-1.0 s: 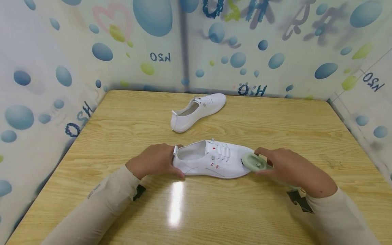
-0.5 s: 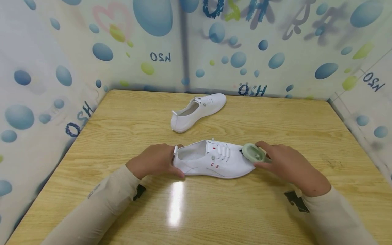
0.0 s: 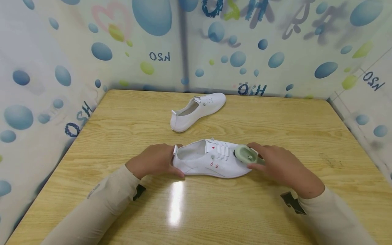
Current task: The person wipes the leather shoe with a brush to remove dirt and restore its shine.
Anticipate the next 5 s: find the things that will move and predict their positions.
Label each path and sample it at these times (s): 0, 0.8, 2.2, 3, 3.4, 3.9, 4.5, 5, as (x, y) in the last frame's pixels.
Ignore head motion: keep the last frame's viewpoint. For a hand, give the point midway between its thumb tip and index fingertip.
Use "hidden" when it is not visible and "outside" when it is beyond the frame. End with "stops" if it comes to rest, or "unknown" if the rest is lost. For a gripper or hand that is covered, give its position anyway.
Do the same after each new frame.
white leather shoe: (213, 160) (213, 160) (213, 156) (209, 161) (206, 165) stops
light green shoe brush: (251, 157) (254, 152) (248, 142) (231, 149) (207, 152) (221, 151) (204, 154) (226, 152)
left hand: (181, 167) (181, 163) (185, 155) (181, 154) (181, 158) stops
right hand: (245, 158) (248, 152) (253, 144) (240, 153) (213, 156) (229, 152) (213, 156) (235, 153)

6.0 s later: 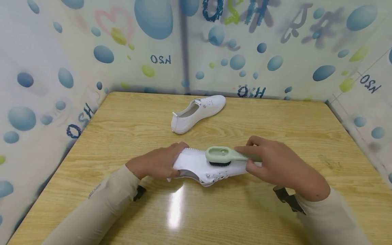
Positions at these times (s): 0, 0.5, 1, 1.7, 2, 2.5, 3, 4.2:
light green shoe brush: (227, 156) (208, 156) (223, 154) (222, 152) (215, 154) (219, 151) (205, 153) (213, 159)
right hand: (237, 155) (218, 160) (232, 155) (231, 155) (223, 157) (228, 155) (215, 160) (223, 162)

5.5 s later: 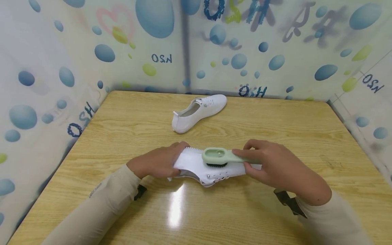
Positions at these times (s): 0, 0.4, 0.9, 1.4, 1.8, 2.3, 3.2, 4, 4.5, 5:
light green shoe brush: (224, 157) (206, 158) (235, 157) (215, 159) (236, 156) (217, 157) (217, 158) (208, 159) (227, 159) (212, 163)
right hand: (234, 159) (217, 163) (246, 157) (227, 161) (247, 157) (229, 159) (228, 160) (219, 163) (237, 162) (223, 166)

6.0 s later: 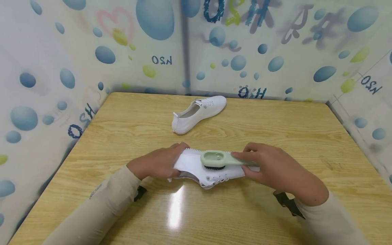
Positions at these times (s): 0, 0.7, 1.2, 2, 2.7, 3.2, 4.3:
white leather shoe: (209, 171) (214, 161) (235, 129) (241, 123) stops
white leather shoe: (198, 114) (198, 114) (198, 114) (204, 110) (191, 124) (174, 143) (212, 160)
light green shoe brush: (223, 160) (241, 151) (230, 175) (231, 175) (227, 168) (221, 165) (217, 162)
left hand: (181, 161) (186, 152) (209, 133) (197, 114) (168, 129) (144, 154) (178, 159)
right hand: (234, 161) (254, 154) (242, 175) (241, 174) (235, 167) (229, 166) (227, 164)

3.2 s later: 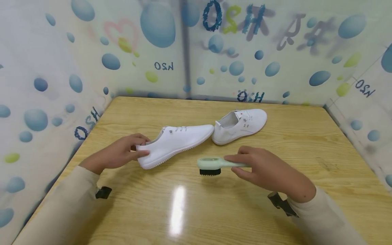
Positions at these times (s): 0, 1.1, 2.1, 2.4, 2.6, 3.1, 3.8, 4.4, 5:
white leather shoe: (175, 144) (211, 160) (211, 158) (212, 160) (212, 159) (212, 159) (211, 155) (212, 160) (212, 159)
light green shoe brush: (219, 164) (214, 161) (196, 160) (216, 160) (204, 159) (206, 158) (196, 160) (223, 161) (205, 160)
left hand: (146, 153) (178, 159) (184, 165) stops
right hand: (226, 165) (224, 163) (204, 162) (221, 161) (211, 162) (212, 162) (203, 165) (228, 163) (212, 164)

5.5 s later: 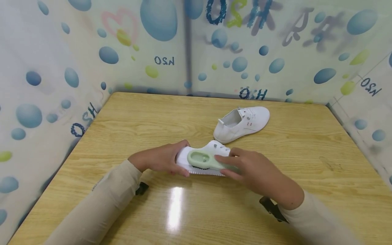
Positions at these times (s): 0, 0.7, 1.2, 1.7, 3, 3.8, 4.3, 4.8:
light green shoe brush: (209, 161) (227, 162) (216, 159) (222, 160) (224, 159) (218, 159) (248, 156) (223, 162)
right hand: (216, 166) (234, 165) (222, 163) (228, 164) (232, 161) (225, 158) (252, 156) (228, 162)

